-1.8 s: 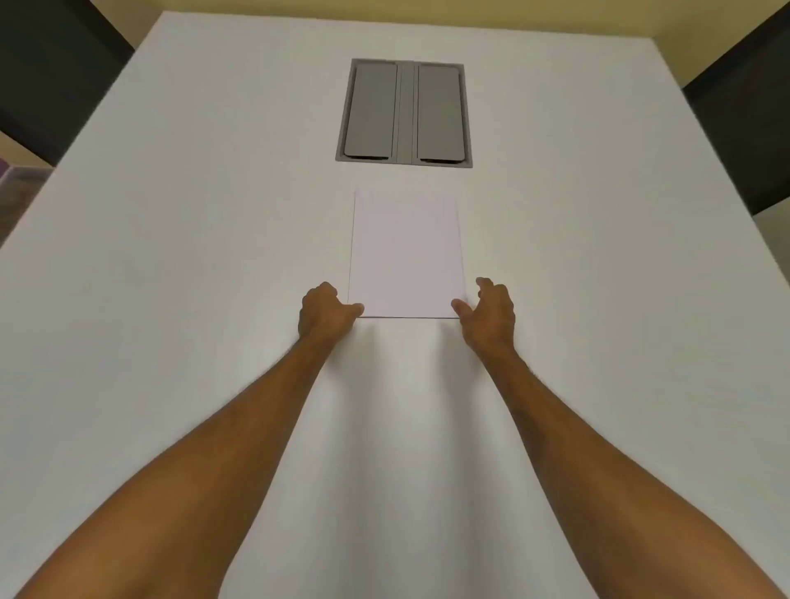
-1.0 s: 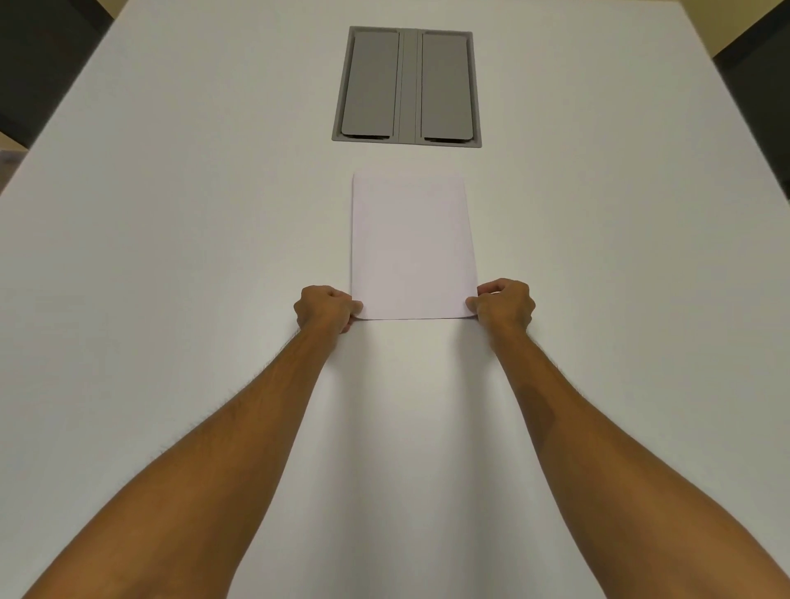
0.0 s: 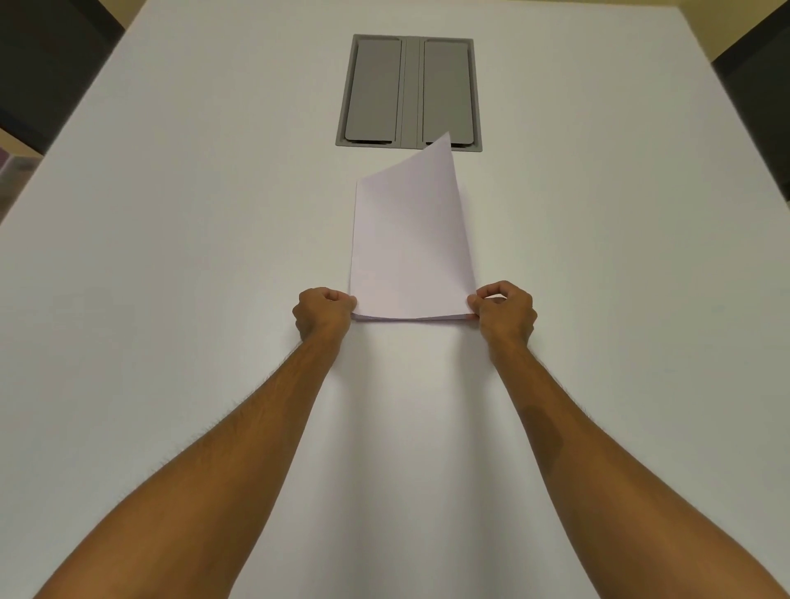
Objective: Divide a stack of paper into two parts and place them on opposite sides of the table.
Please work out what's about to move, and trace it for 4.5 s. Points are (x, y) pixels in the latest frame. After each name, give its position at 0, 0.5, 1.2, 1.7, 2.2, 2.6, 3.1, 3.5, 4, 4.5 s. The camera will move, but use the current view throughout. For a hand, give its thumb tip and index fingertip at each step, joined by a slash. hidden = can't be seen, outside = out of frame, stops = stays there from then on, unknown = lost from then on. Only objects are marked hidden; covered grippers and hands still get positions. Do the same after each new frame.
white paper sheets: (410, 243) (405, 226) (348, 330) (208, 466) (162, 493) (158, 479) (153, 475) (157, 476) (150, 457) (150, 457)
left hand: (350, 304)/(347, 305) (338, 303)/(324, 301) (241, 426)/(239, 414) (45, 562)/(46, 551) outside (17, 542)/(12, 539) (58, 545)/outside (78, 575)/(28, 516) (76, 580)/(25, 519) (56, 583)/(7, 531)
right hand: (471, 299)/(477, 299) (455, 316)/(465, 307) (357, 481)/(376, 435) (372, 444)/(378, 451) (282, 483)/(283, 477) (257, 474)/(261, 464) (256, 468)/(260, 462) (236, 479)/(252, 431) (231, 492)/(241, 446) (222, 492)/(247, 444)

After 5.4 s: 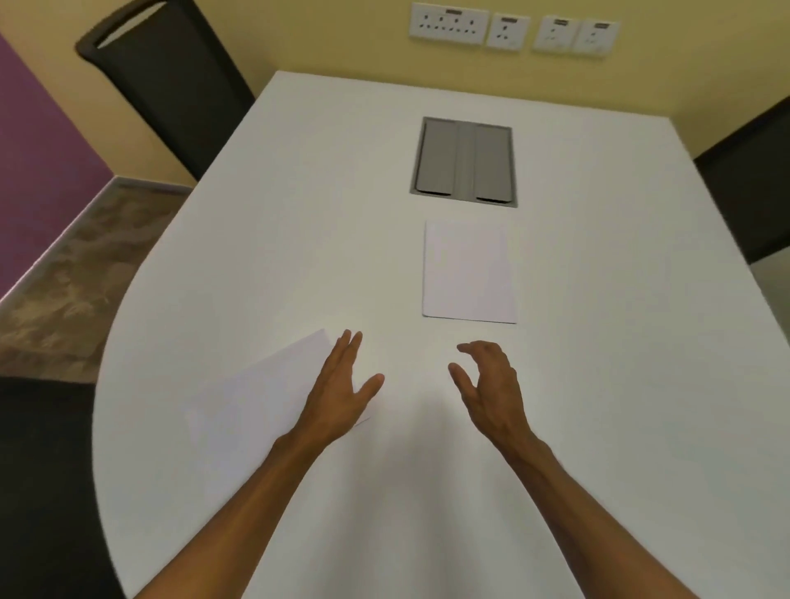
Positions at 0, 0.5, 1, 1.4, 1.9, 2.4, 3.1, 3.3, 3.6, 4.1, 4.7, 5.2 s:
white paper sheets: (469, 270) (469, 270) (469, 270) (469, 268) (474, 268) (479, 259) (492, 275) (489, 296) (495, 322) (543, 382) (650, 474) (655, 483)
left hand: (380, 374)/(356, 330) (433, 307)/(410, 298) (431, 301)/(420, 299) (438, 303)/(423, 303) (434, 302)/(432, 296) (438, 303)/(435, 296) (451, 321)/(449, 314) (454, 334)/(455, 327) (461, 361)/(461, 348) (522, 445)/(513, 416) (551, 422)/(543, 412) (580, 438)/(572, 434)
right hand: (457, 366)/(460, 351) (514, 326)/(519, 313) (522, 306)/(530, 302) (516, 311)/(520, 308) (519, 313)/(521, 309) (529, 311)/(529, 308) (554, 337)/(556, 327) (569, 354)/(568, 343) (599, 384)/(599, 372) (626, 475)/(631, 462) (777, 558)/(775, 551) (755, 542)/(761, 540)

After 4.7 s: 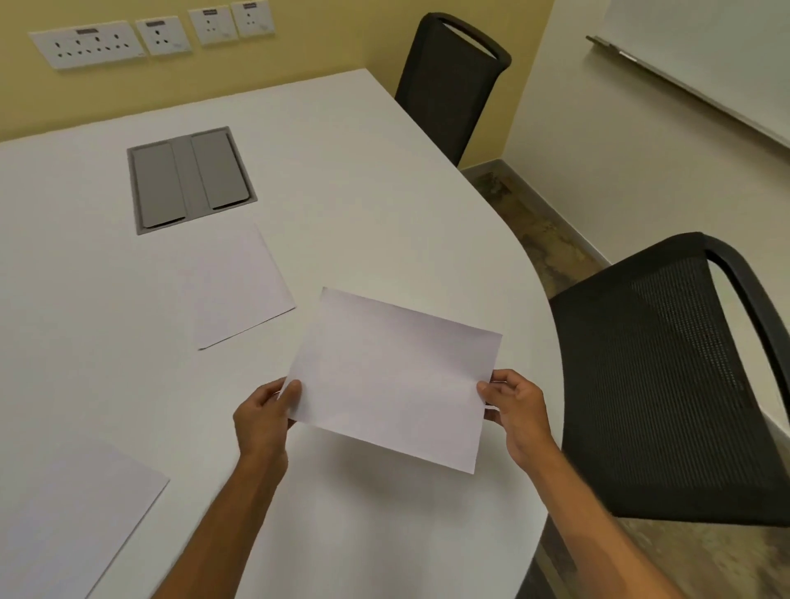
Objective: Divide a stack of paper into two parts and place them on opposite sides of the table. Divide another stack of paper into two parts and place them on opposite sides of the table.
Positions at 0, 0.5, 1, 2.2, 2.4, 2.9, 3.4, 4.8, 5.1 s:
white paper sheets: (395, 377) (428, 375) stops
left hand: (297, 386)/(292, 381) (355, 378)/(351, 377) (366, 376)/(362, 378) (401, 389)/(380, 359) (401, 389)/(381, 360) (402, 387)/(375, 358) (377, 395)/(344, 354) unknown
right hand: (481, 384)/(480, 379) (501, 372)/(503, 368) (502, 372)/(510, 356) (484, 386)/(491, 353) (483, 386)/(491, 353) (483, 382)/(493, 347) (449, 372)/(452, 328) unknown

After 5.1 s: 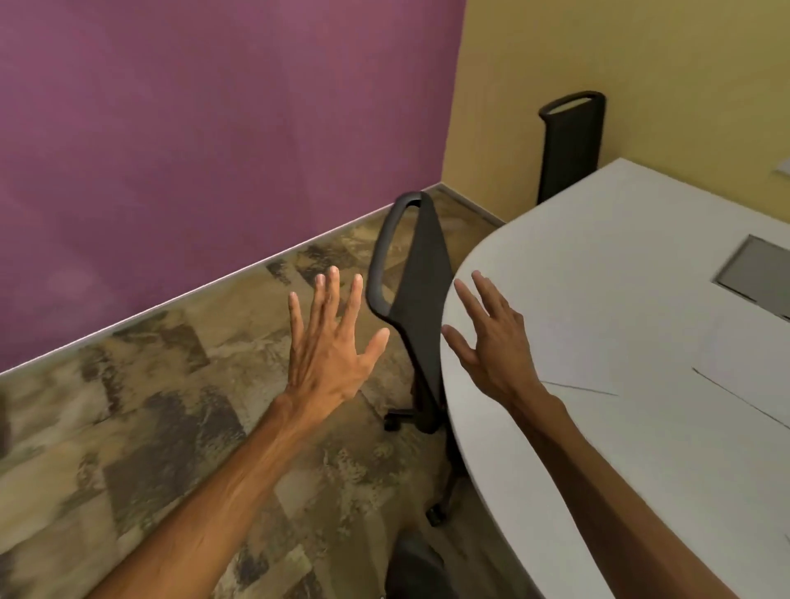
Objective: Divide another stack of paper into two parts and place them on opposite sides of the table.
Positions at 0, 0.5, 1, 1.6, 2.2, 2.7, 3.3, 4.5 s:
left hand: (382, 330)/(352, 275) (300, 246)/(281, 205) (292, 178)/(278, 146) (341, 134)/(341, 109) (437, 120)/(446, 100) (504, 123)/(522, 107) (564, 124)/(592, 112) (720, 272)/(743, 273)
right hand: (444, 324)/(458, 280) (329, 230)/(339, 201) (323, 168)/(336, 152) (368, 131)/(385, 123) (457, 128)/(477, 126) (522, 135)/(544, 136) (570, 150)/(591, 154) (705, 308)/(716, 328)

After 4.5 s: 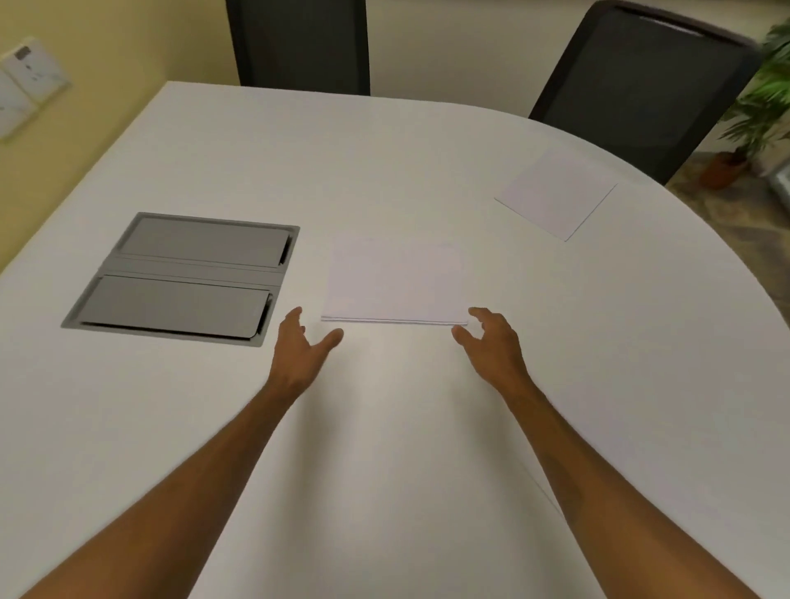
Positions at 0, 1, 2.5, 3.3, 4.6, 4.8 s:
white paper sheets: (396, 279) (392, 280) (400, 297) (368, 333) (104, 509) (86, 512)
left hand: (340, 332)/(298, 308) (329, 314)/(320, 308) (318, 329)/(310, 322) (339, 377)/(337, 362) outside outside
right hand: (457, 330)/(470, 312) (458, 308)/(468, 311) (460, 323)/(465, 315) (389, 415)/(402, 385) (156, 539)/(162, 531) (133, 545)/(140, 535)

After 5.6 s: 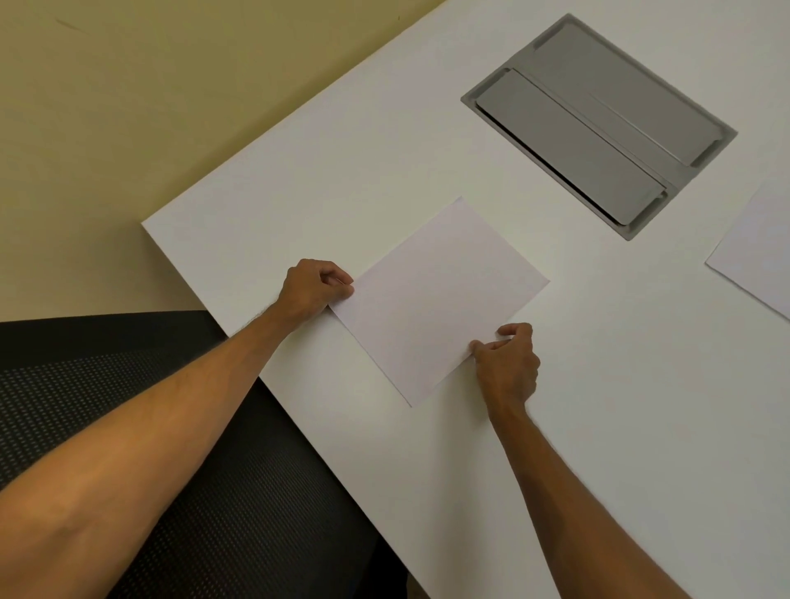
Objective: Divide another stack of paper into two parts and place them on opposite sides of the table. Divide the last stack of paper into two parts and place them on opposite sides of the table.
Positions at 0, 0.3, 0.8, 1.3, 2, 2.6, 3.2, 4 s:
left hand: (350, 292)/(349, 286) (353, 293)/(336, 270) (374, 356)/(338, 297) (366, 358)/(325, 298) (384, 356)/(356, 296) (603, 489)/(596, 375) outside unknown
right hand: (480, 343)/(504, 332) (487, 330)/(519, 318) (465, 337)/(496, 295) (456, 339)/(488, 297) (482, 346)/(518, 299) (701, 502)/(781, 455) unknown

